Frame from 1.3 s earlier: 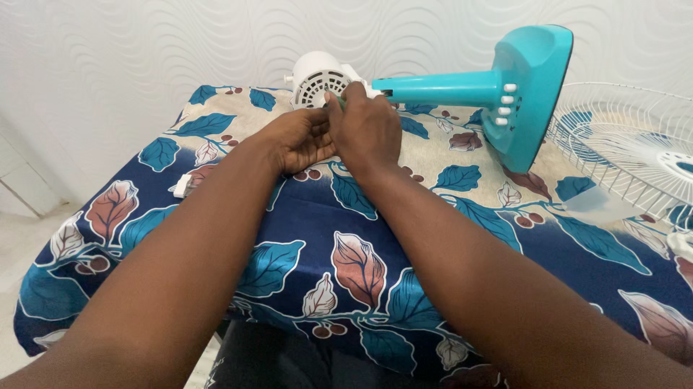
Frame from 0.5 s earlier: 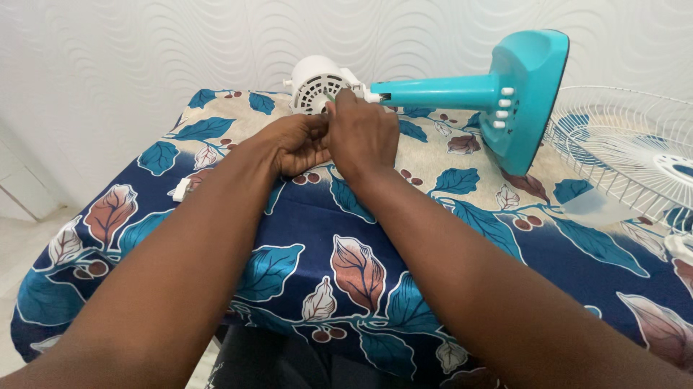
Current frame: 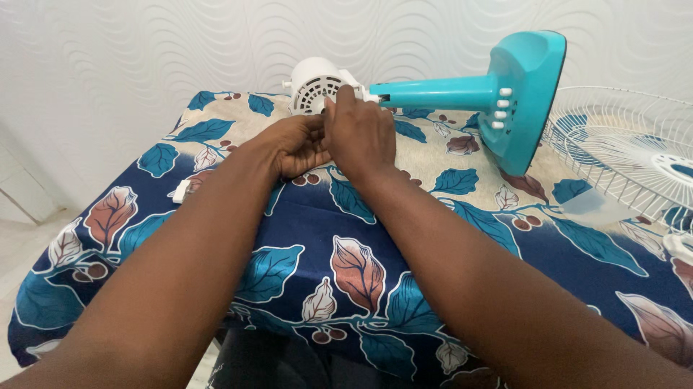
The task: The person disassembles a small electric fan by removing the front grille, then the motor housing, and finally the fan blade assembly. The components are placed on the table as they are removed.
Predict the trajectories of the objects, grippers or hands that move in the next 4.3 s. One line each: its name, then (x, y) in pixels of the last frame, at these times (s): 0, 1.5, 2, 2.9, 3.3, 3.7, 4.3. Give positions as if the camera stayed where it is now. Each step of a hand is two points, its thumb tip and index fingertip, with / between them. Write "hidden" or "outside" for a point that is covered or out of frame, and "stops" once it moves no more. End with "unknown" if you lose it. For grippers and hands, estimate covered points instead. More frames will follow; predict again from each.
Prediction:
right hand: (327, 107)/(341, 109) (330, 99)/(342, 104) (323, 102)/(336, 102) (331, 111)/(336, 92) (326, 106)/(332, 88) (328, 98)/(340, 103) (329, 125)/(324, 111)

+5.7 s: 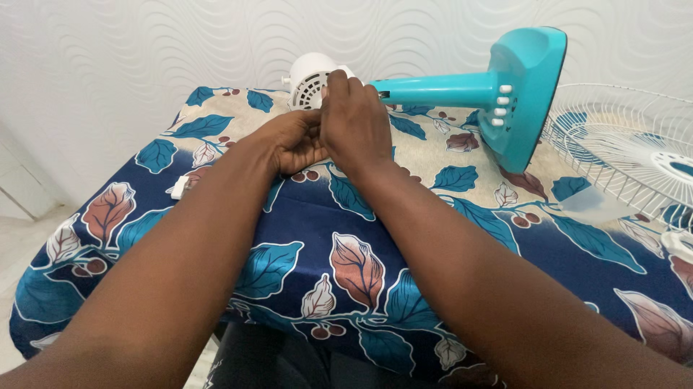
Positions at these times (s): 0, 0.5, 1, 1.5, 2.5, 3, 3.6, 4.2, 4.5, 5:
left hand: (327, 111)/(338, 123) (329, 115)/(338, 124) (327, 113)/(338, 123) (329, 114)/(338, 124) (327, 112)/(336, 124) (323, 102)/(329, 116) (322, 94)/(327, 105) (322, 89)/(318, 102) (321, 89)/(320, 106) (323, 103)/(323, 118)
right hand: (326, 98)/(334, 85) (335, 121)/(318, 82) (331, 101)/(338, 81) (329, 109)/(316, 80) (329, 113)/(316, 81) (325, 108)/(330, 80) (326, 94)/(337, 90) (319, 98)/(338, 88) (325, 95)/(344, 113) (320, 99)/(338, 103)

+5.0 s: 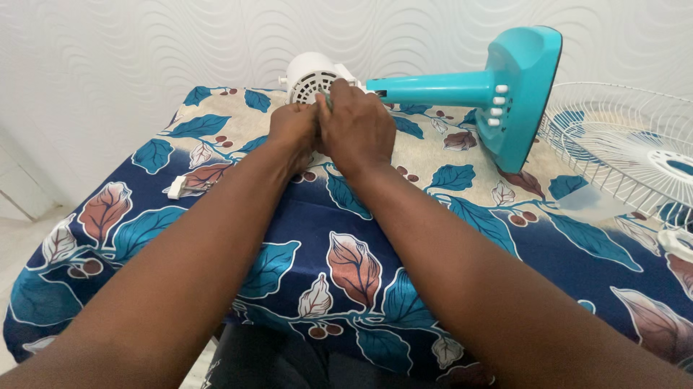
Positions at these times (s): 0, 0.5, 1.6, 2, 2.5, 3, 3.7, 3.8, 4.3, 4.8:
left hand: (322, 102)/(322, 117) (325, 98)/(327, 115) (328, 104)/(321, 116) (314, 90)/(321, 102) (316, 95)/(319, 112) (321, 89)/(323, 100) (319, 88)/(312, 103) (320, 86)/(317, 102) (320, 90)/(315, 102) (321, 87)/(312, 104)
right hand: (319, 98)/(337, 102) (319, 98)/(339, 101) (326, 122)/(319, 72) (317, 108)/(319, 75) (324, 115)/(305, 80) (320, 103)/(337, 88) (321, 102)/(336, 95) (323, 105)/(337, 92) (321, 101)/(337, 99) (320, 104)/(325, 91)

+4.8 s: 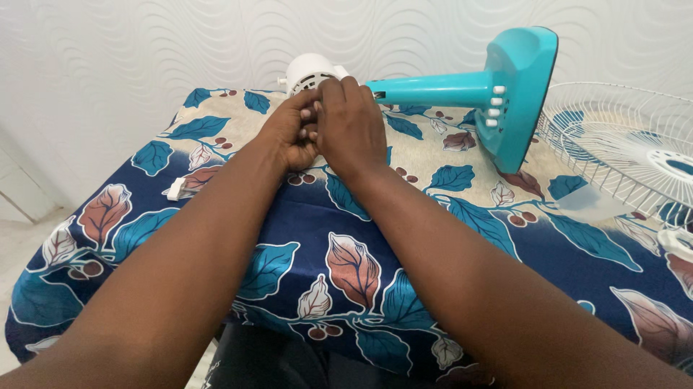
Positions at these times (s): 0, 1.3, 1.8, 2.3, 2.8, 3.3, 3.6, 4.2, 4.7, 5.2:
green-handled screwdriver: hidden (341, 81) (333, 80) (329, 65) (325, 68) (322, 77) (321, 74) (319, 81) (338, 70) (335, 80)
left hand: (318, 87)/(309, 105) (339, 118)/(325, 125) (342, 116)/(324, 125) (326, 96)/(315, 118) (329, 71)/(329, 57) (342, 70)/(312, 78) (334, 70)/(328, 54) (348, 74)/(319, 79) (336, 73)/(328, 61) (351, 77)/(326, 73)
right hand: (318, 105)/(322, 91) (327, 81)/(341, 75) (327, 90)/(330, 63) (314, 73)/(330, 66) (327, 83)/(327, 74) (323, 82)/(327, 77) (326, 79)/(325, 75) (330, 83)/(327, 81) (331, 80)/(328, 75) (340, 76)/(333, 78)

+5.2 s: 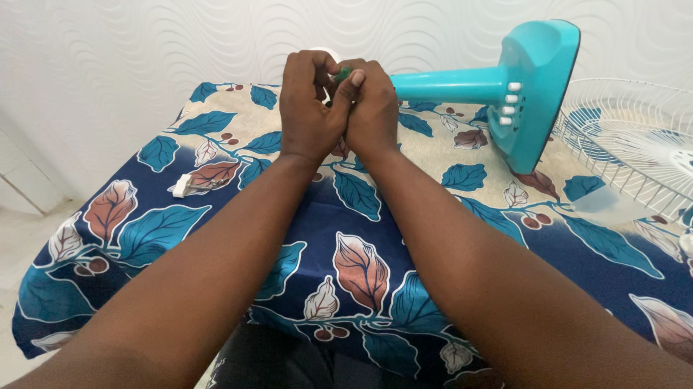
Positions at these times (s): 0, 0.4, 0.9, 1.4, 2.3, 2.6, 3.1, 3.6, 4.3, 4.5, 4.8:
green-handled screwdriver: (343, 75) (356, 72) (356, 76) (379, 71) (379, 91) hidden hidden hidden hidden hidden (386, 104)
round white perforated motor cover: hidden (329, 91) (325, 97) (330, 98) (329, 99) (331, 101) (334, 104) stops
left hand: (361, 71)/(335, 67) (307, 71)/(298, 60) (306, 82)/(299, 75) (310, 78)/(295, 81) (316, 86)/(294, 82) (317, 85)/(294, 82) (321, 86)/(300, 83) (323, 90)/(305, 84) (315, 80)/(293, 100) stops
right hand: (348, 71)/(341, 73) (341, 80)/(355, 63) (339, 74)/(352, 55) (360, 65)/(371, 55) (349, 100)/(366, 81) (345, 110)/(366, 76) (344, 113)/(366, 73) (348, 113)/(367, 80) (350, 104)/(386, 82) (361, 101)/(375, 111) (355, 102)/(365, 111)

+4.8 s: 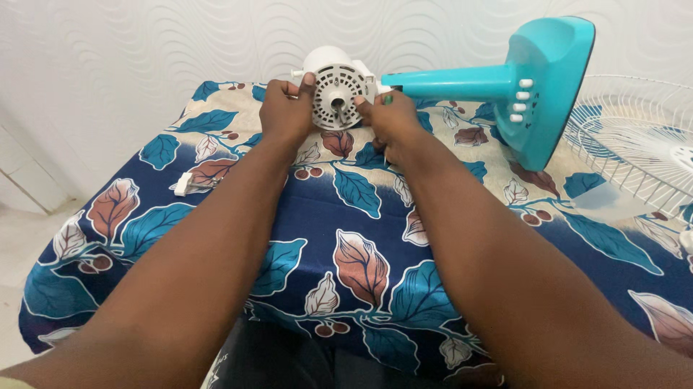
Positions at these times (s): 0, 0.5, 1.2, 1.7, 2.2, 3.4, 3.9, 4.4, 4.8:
green-handled screwdriver: (387, 100) (388, 99) (384, 94) (384, 96) (382, 101) hidden hidden (394, 112) (393, 115)
round white perforated motor cover: (338, 97) (335, 91) (338, 81) (338, 80) (339, 87) (338, 103) (337, 101) (344, 108) (345, 112)
left hand: (313, 75)/(295, 93) (311, 78)/(310, 100) (312, 75)/(320, 99) (326, 83)/(314, 100) (323, 88)/(312, 102) (294, 71)/(313, 82) (300, 74)/(318, 88) (307, 75)/(315, 91) (307, 74)/(310, 95)
right hand: (356, 99)/(366, 107) (368, 92)/(368, 99) (369, 80)/(367, 95) (366, 83)/(366, 97) (366, 89)/(365, 101) (368, 102)/(363, 110) (363, 107)/(371, 110) (372, 114)/(374, 119) (374, 119)/(374, 121)

